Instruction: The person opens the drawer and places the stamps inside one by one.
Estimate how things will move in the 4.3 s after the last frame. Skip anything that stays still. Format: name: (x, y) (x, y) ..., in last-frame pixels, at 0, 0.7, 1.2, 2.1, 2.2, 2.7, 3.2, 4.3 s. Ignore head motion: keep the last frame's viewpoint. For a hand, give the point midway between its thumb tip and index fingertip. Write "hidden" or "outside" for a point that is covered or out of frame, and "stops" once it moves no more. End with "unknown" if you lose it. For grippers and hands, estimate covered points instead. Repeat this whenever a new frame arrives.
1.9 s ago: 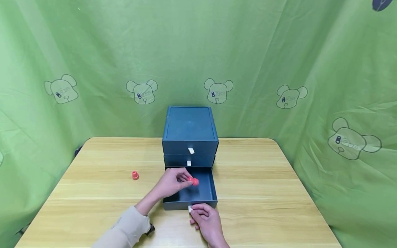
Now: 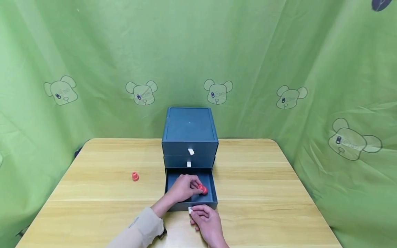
left hand: (212, 189) (213, 188) (213, 187) (197, 172) (193, 170) (172, 162) (160, 163) (149, 175)

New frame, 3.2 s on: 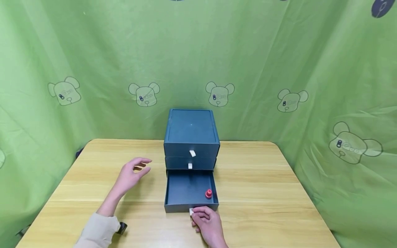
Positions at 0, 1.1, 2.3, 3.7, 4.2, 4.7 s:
small red stamp: hidden (137, 178) (143, 173) (168, 176) (179, 178) (185, 181)
left hand: (161, 164) (150, 176) (155, 173) (180, 176) (189, 178) (196, 181)

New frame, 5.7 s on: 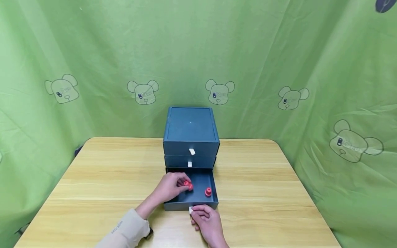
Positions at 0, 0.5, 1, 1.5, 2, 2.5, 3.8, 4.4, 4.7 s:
left hand: (200, 184) (200, 186) (201, 187) (201, 188) (202, 180) (196, 149) (187, 142) stops

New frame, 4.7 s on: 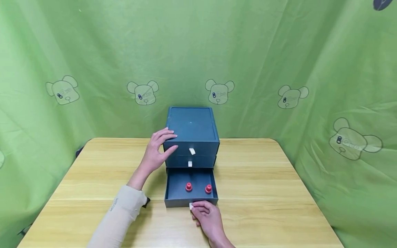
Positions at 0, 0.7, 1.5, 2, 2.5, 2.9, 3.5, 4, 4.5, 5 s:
dark blue drawer with white pull tab: (191, 188) (191, 186) (191, 183) (190, 181) (190, 179) (190, 178) (190, 176) (190, 175) stops
right hand: (202, 205) (201, 201) (201, 195) (200, 190) (200, 187) (200, 185) (199, 181) (199, 179) (199, 176) (199, 175)

